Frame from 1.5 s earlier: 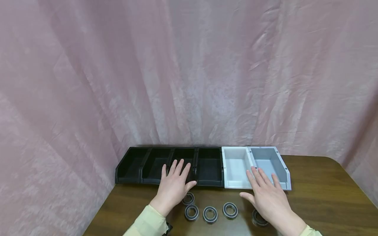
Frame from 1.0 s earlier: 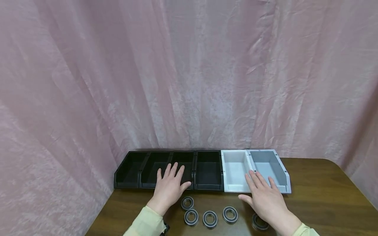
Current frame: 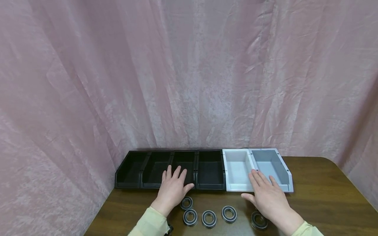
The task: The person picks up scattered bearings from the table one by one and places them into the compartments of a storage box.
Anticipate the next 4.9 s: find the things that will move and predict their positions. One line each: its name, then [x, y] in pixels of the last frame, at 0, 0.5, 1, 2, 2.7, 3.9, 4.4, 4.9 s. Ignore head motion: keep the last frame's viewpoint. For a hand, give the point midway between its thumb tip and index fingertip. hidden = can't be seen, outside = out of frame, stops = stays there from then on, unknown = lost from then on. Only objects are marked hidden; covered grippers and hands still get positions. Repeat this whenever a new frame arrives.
row of black, white and grey storage bins: [203, 170] [208, 170] [214, 171] [221, 171] stops
left hand: [188, 177] [192, 177] [197, 178] [203, 179] [191, 173] [187, 173] stops
right hand: [243, 184] [249, 185] [255, 186] [263, 188] [264, 187] [265, 187] [261, 193] [259, 207]

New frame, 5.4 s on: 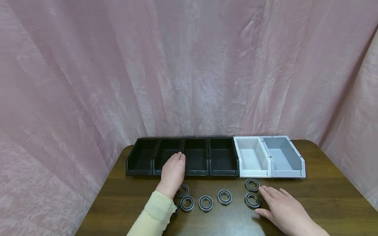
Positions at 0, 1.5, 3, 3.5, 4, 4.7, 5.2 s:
steel ball bearing: [253, 201] [252, 200] [252, 200] [254, 201] [258, 196] [271, 183] [276, 177]
right hand: [254, 199] [251, 205] [250, 205] [252, 203] [254, 197] [267, 184] [273, 178]

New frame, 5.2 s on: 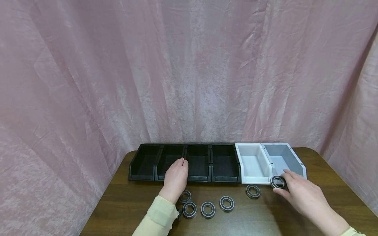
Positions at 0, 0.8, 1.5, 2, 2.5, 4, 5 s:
steel ball bearing: [278, 183] [286, 174] [288, 171] [287, 167] [285, 165] [282, 167] [281, 168]
right hand: [275, 184] [283, 175] [286, 172] [285, 168] [283, 166] [281, 168] [280, 171]

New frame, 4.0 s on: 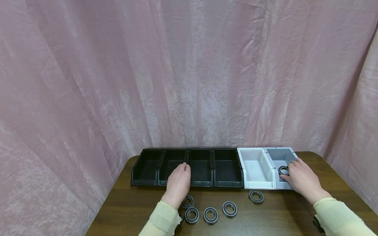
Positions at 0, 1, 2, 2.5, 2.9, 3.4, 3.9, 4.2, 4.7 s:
right hand: [284, 172] [283, 175] [282, 173] [283, 174] [283, 173] [280, 170] [281, 170] [281, 173] [273, 180]

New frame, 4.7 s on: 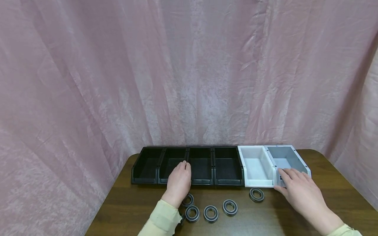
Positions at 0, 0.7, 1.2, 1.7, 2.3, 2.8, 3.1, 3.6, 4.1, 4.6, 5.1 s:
right hand: [274, 179] [267, 189] [263, 196] [262, 200] [259, 201] [257, 201] [256, 201] [251, 201] stops

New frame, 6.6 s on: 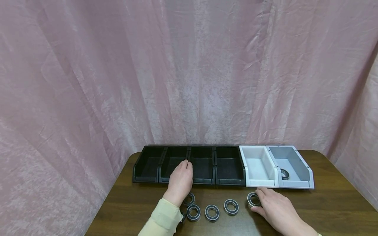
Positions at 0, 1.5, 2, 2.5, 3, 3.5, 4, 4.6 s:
steel ball bearing: [255, 199] [257, 186] [260, 179] [262, 175] [262, 174] [261, 175] [263, 176] [262, 173]
right hand: [251, 203] [254, 186] [257, 179] [259, 175] [259, 174] [258, 175] [260, 176] [259, 172]

